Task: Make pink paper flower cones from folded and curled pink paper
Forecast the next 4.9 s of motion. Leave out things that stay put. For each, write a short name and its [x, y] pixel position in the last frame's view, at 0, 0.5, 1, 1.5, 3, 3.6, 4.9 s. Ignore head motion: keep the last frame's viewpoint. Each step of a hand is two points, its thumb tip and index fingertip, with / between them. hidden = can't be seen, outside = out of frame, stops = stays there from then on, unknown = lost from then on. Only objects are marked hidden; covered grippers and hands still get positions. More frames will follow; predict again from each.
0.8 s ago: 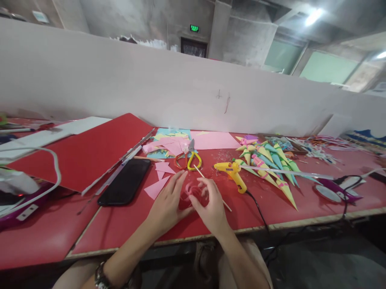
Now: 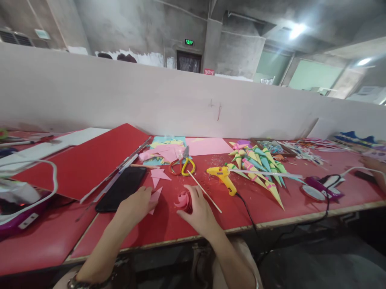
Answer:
curled pink paper flower: [183, 201] [179, 180] stops
pink paper cone: [155, 198] [173, 191] [186, 205] [183, 214] [188, 210] [188, 208] [184, 197]
left hand: [156, 196]/[153, 202] [174, 187]/[172, 174] [184, 207]/[187, 196] [178, 214]/[182, 211] [179, 214]/[176, 220] [181, 215]/[180, 217] [189, 203]/[190, 196]
right hand: [181, 212]/[183, 187] [173, 216]/[186, 185] [178, 218]/[185, 192] [172, 224]/[173, 206] [174, 220]/[175, 212] [176, 218]/[176, 212] [181, 208]/[179, 199]

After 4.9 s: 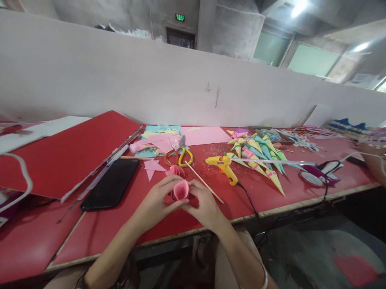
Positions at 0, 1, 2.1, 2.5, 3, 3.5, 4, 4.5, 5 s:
pink paper cone: [181, 190] [160, 195] [161, 185] [163, 183] [161, 186] [160, 188] stops
yellow hot glue gun: [223, 165] [222, 162] [195, 179] [196, 179] [195, 181] [195, 181] [197, 180] [196, 181] [194, 184]
left hand: [188, 197]/[188, 188] [157, 191]/[161, 194] [164, 186]/[166, 181] [155, 185]/[165, 179] [159, 185]/[161, 185] [155, 184]/[156, 187] [155, 185]/[152, 190] [154, 187]/[154, 188] [154, 189]/[153, 187]
right hand: [178, 202]/[175, 192] [228, 173]/[229, 167] [191, 193]/[202, 186] [193, 195]/[202, 188] [201, 195]/[201, 189] [204, 193]/[203, 186] [209, 193]/[206, 183] [198, 192]/[205, 181] [204, 196]/[204, 184]

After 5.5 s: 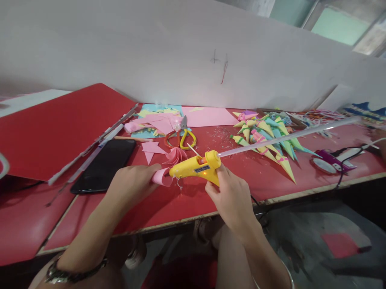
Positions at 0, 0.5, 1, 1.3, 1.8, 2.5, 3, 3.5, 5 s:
pink paper cone: [162, 177] [163, 177] [164, 175] [164, 176] [164, 178] [163, 178] [163, 182] [161, 176] [170, 180]
yellow hot glue gun: [199, 168] [201, 165] [202, 165] [203, 165] [203, 164] [201, 165] [200, 169] [204, 167] [233, 150]
left hand: [156, 177]/[153, 179] [161, 180]/[161, 174] [169, 182]/[154, 186] [169, 185]/[152, 188] [169, 189]/[151, 191] [171, 184]/[155, 188] [161, 181]/[162, 181] [156, 175]/[157, 175] [163, 185]/[163, 181]
right hand: [214, 181]/[209, 171] [216, 178]/[211, 168] [205, 177]/[211, 166] [213, 177]/[212, 167] [216, 178]/[212, 168] [215, 179]/[210, 174] [215, 181]/[209, 175] [216, 180]/[213, 170] [236, 176]/[242, 163]

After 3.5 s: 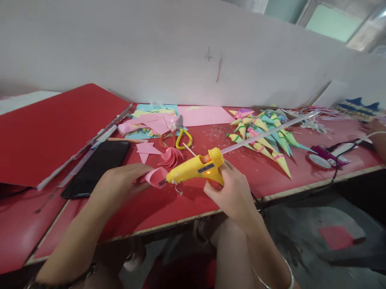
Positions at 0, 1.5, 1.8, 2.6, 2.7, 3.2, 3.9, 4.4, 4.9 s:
curled pink paper flower: [172, 158] [172, 158] [172, 158] [169, 159] [169, 158] [159, 186] [156, 187] [155, 195] [155, 194]
pink paper cone: [156, 177] [166, 181] [168, 179] [166, 182] [166, 182] hidden hidden hidden hidden
yellow hot glue gun: [198, 168] [229, 149] stops
left hand: [150, 177]/[152, 177] [158, 186]/[159, 182] [160, 184]/[162, 182] [158, 177]/[160, 168] [158, 176]/[159, 161] [173, 192]/[167, 157] [172, 191]/[168, 179] [175, 200]/[169, 188] [160, 192]/[164, 187]
right hand: [212, 180]/[209, 170] [232, 175]/[238, 161] [188, 169]/[174, 162] [174, 150]/[169, 152] [175, 150]/[170, 151] [165, 183]/[154, 186] [174, 182]/[164, 179] [165, 193]/[160, 186] [148, 214]/[147, 182]

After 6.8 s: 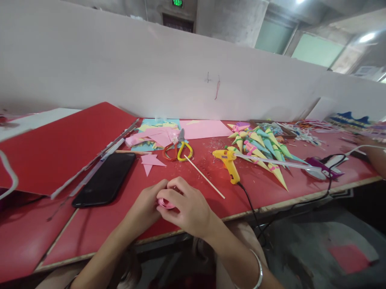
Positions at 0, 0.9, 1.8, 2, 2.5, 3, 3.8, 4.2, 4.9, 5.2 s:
curled pink paper flower: [167, 202] [176, 193] [191, 178] [188, 179] [186, 177] [183, 180] [179, 188] [179, 187] [176, 189] [176, 188]
pink paper cone: hidden hidden [168, 180] [167, 183] [167, 185] [166, 184] [164, 192] stops
left hand: [166, 201]/[168, 198] [169, 197]/[172, 183] [164, 187]/[166, 184] [165, 188]/[164, 184] [162, 189]/[163, 185] [163, 189]/[163, 186] [168, 195]/[170, 188] [167, 197]/[167, 192] [167, 196]/[164, 196] [165, 194]/[163, 194]
right hand: [159, 206]/[157, 199] [168, 196]/[167, 192] [186, 177]/[189, 173] [184, 177]/[188, 173] [184, 177]/[186, 173] [182, 181]/[182, 176] [172, 191]/[174, 190] [176, 190]/[177, 190] [166, 199]/[169, 195] [170, 195]/[168, 193]

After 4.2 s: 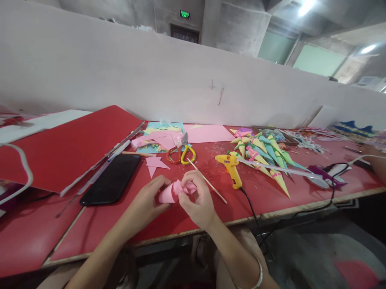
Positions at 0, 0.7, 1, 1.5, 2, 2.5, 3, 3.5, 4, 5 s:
pink paper cone: [167, 194] [164, 195] [166, 193] [165, 192] [165, 194] [166, 193] [169, 191] [172, 190] [173, 186] [168, 194]
left hand: [171, 199]/[172, 194] [171, 198]/[168, 197] [168, 196]/[166, 196] [170, 194]/[170, 191] [173, 196]/[171, 197] [170, 197]/[173, 197] [170, 196]/[172, 193] [169, 193]/[173, 186] [171, 192]/[173, 178] [179, 196]/[180, 184]
right hand: [180, 192]/[182, 192] [171, 200]/[174, 197] [175, 196]/[173, 194] [175, 195]/[174, 189] [174, 193]/[171, 190] [177, 195]/[176, 190] [177, 192]/[176, 192] [179, 189]/[179, 189] [184, 183]/[180, 171] [169, 198]/[170, 177]

